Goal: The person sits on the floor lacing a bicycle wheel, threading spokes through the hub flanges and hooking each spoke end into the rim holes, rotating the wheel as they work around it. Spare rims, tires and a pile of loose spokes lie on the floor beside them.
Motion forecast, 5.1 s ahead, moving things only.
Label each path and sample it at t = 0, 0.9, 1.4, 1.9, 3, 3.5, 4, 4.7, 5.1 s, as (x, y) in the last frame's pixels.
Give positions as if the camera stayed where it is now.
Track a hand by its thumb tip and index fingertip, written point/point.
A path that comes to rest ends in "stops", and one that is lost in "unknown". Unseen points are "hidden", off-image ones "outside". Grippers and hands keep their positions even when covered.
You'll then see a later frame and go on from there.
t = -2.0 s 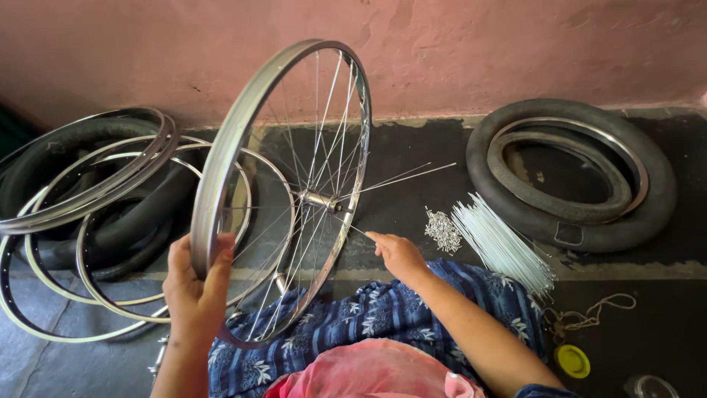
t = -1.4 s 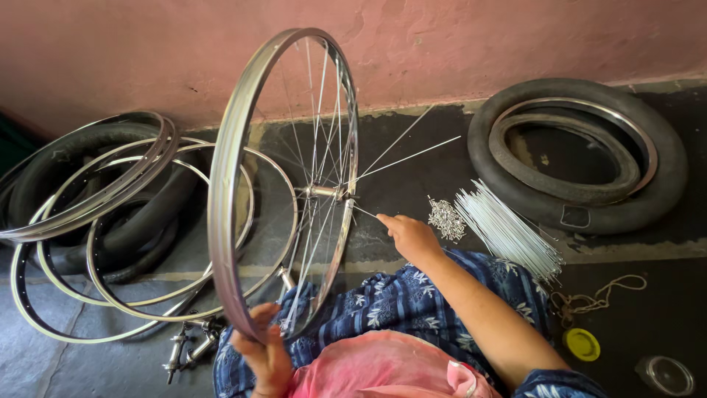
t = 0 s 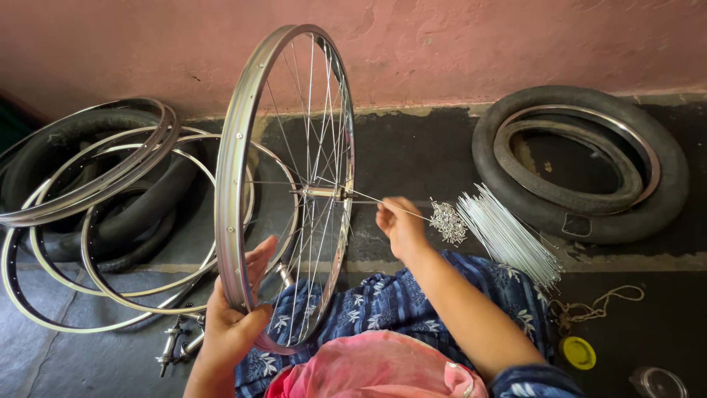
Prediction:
silver spoked bicycle wheel: (307, 191) (301, 189) (303, 188) (308, 188) (322, 178) (319, 180) (311, 186) (309, 201) (303, 194)
left hand: (266, 310)/(255, 251) (247, 311)/(237, 250) (251, 309)/(242, 246) (260, 304)/(253, 244) (275, 280)/(267, 220) (273, 295)/(268, 242) (315, 316)/(300, 284) (282, 293)/(282, 251) (273, 321)/(272, 279)
right hand: (387, 200)/(387, 203) (368, 199)/(369, 197) (341, 230)/(331, 212) (344, 231)/(335, 205) (305, 194)/(288, 173) (301, 178)/(289, 176) (312, 186)/(307, 179) (369, 193)/(362, 182) (447, 226)/(440, 224)

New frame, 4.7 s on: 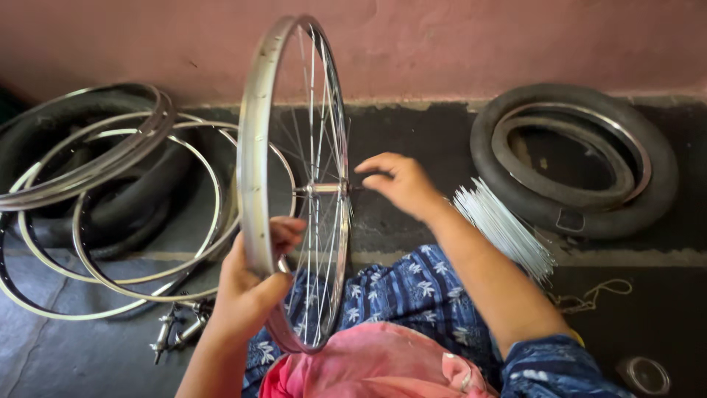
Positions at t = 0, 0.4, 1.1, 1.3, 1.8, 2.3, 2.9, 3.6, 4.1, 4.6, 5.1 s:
silver spoked bicycle wheel: (312, 188) (305, 182) (310, 168) (316, 166) (346, 171) (351, 182) (348, 186) (358, 184) stops
left hand: (283, 278)/(285, 236) (273, 307)/(273, 265) (255, 289)/(270, 232) (268, 285)/(280, 235) (386, 243)/(379, 211) (405, 251)/(411, 246) (404, 248)/(413, 251) (412, 239)/(418, 238) (414, 241)/(419, 239) (417, 239)/(421, 239) (429, 252)/(435, 250)
right hand: (369, 183)/(363, 173) (443, 220)/(436, 218) (432, 223)/(429, 221) (428, 217)/(425, 213) (409, 313)/(406, 311) (416, 338)/(416, 329) (431, 347)/(429, 338) (435, 252)/(439, 242) (432, 244)/(433, 238) (430, 247)/(430, 241) (446, 268)/(437, 253)

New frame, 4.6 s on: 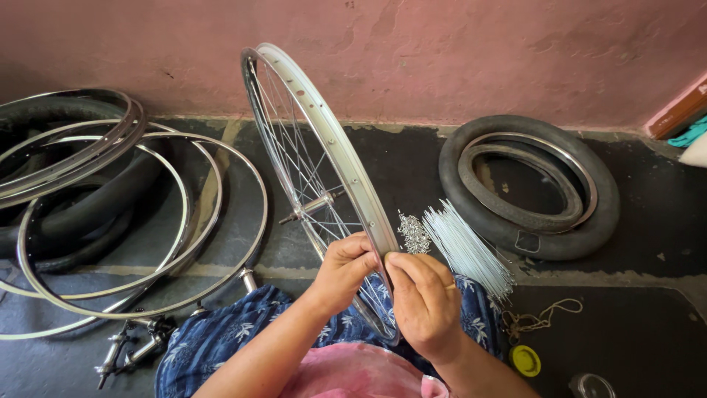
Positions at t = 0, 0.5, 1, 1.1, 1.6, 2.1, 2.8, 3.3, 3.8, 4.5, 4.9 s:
silver spoked bicycle wheel: (318, 199) (320, 200) (322, 197) (323, 197) (323, 198) (322, 199) (321, 197) (323, 197) (324, 197) (323, 197) (290, 191)
small metal spoke nipple: (386, 256) (388, 269) (389, 279) (391, 277) (388, 277) (387, 279) (389, 277) (389, 276) (389, 273) hidden hidden
left hand: (381, 256)/(386, 256) (391, 268)/(398, 267) (386, 272)/(392, 275) (387, 267)/(394, 274) (387, 271)/(393, 278) (385, 272)/(392, 278) (388, 270)/(394, 274) (369, 246)/(367, 241) (353, 232)/(353, 217) (353, 194)/(363, 191) (314, 252)/(265, 193)
right hand: (390, 263)/(389, 257) (406, 284)/(397, 269) (409, 323)/(426, 295) (407, 324)/(425, 294) (398, 325)/(419, 295) (397, 327)/(416, 295) (396, 326)/(414, 295) (389, 325)/(411, 295) (388, 323)/(408, 296) (385, 319)/(402, 292) (310, 351)/(320, 303)

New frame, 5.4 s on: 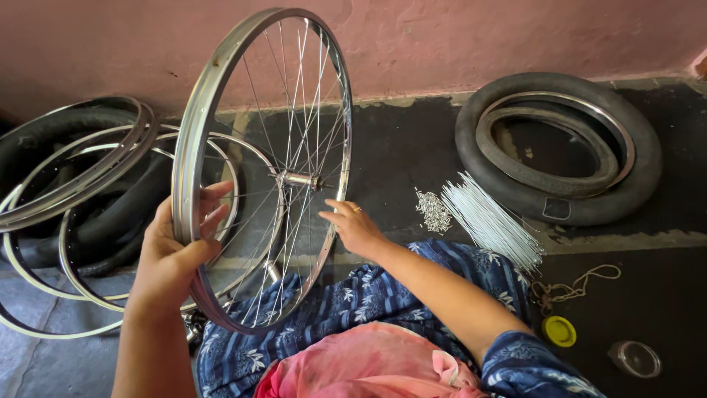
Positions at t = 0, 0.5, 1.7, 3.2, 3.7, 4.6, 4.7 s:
silver spoked bicycle wheel: (285, 177) (290, 175) (289, 179) (297, 184) (288, 186) (286, 175) (286, 175)
left hand: (214, 246)/(206, 188) (207, 241)/(208, 184) (217, 244)/(218, 190) (276, 285)/(253, 249) (247, 271)/(247, 233) (226, 289)/(232, 249) (230, 284)/(237, 247)
right hand: (339, 229)/(322, 214) (323, 152)/(335, 133) (287, 182)/(257, 164) (287, 184)/(276, 180) (357, 183)/(349, 175) (417, 224)/(415, 224) (405, 213)/(402, 212)

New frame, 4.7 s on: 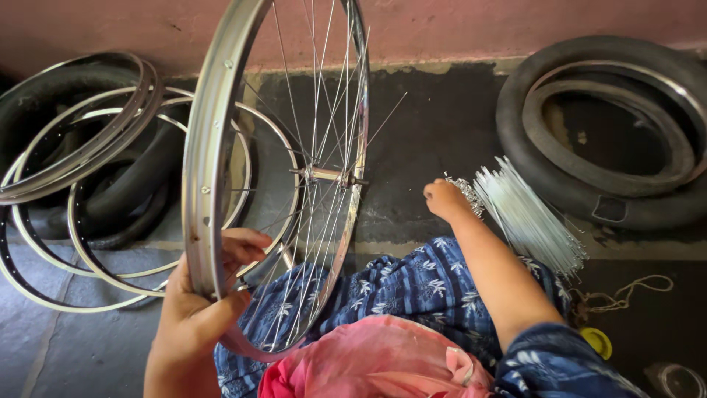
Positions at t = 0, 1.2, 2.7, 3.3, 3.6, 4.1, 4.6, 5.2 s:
silver spoked bicycle wheel: (305, 174) (363, 182) (357, 202) (355, 201) (352, 203) (356, 201) (354, 191) (353, 186)
small metal spoke nipple: (426, 195) hidden (435, 255) stops
left hand: (241, 301)/(248, 259) (430, 242)/(434, 240) (426, 237)/(433, 229) (429, 238)/(434, 235) (424, 246)/(431, 236) (431, 246)/(447, 244) (426, 255)/(439, 252) (429, 254)/(444, 257)
right hand: (429, 196)/(426, 196) (434, 345)/(434, 344) (448, 268)/(443, 258) (453, 272)/(447, 262) (441, 284)/(439, 275) (459, 302)/(479, 274) (433, 313)/(466, 277) (435, 316)/(469, 282)

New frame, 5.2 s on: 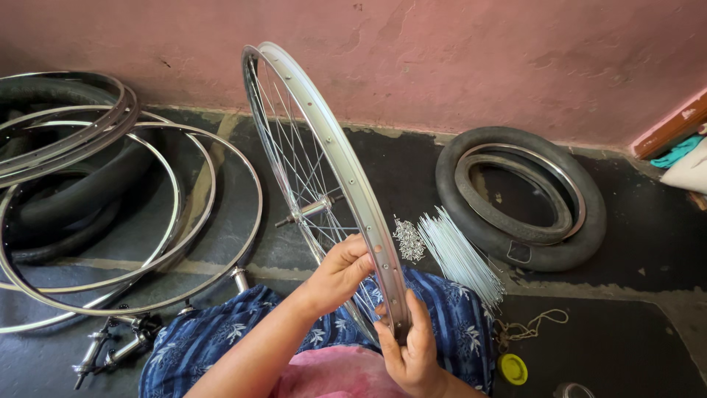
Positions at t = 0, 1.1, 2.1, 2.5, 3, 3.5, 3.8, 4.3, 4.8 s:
silver spoked bicycle wheel: (319, 201) (319, 197) (284, 190) (290, 191) (293, 192) (272, 192) (268, 191) (283, 193) (294, 198)
left hand: (379, 257)/(391, 263) (361, 248)/(372, 233) (201, 286)/(213, 215) (208, 288)/(221, 225) (218, 284)/(226, 221) (203, 278)/(199, 215) (198, 280)/(194, 219) (218, 286)/(220, 228) (231, 294)/(234, 244)
right hand: (381, 328)/(411, 291) (370, 321)/(409, 281) (331, 176)/(331, 174) (321, 156)/(323, 157) (300, 193)/(292, 175) (298, 201)/(299, 200) (285, 202)/(273, 186) (272, 208)/(247, 187) (291, 182)/(284, 179)

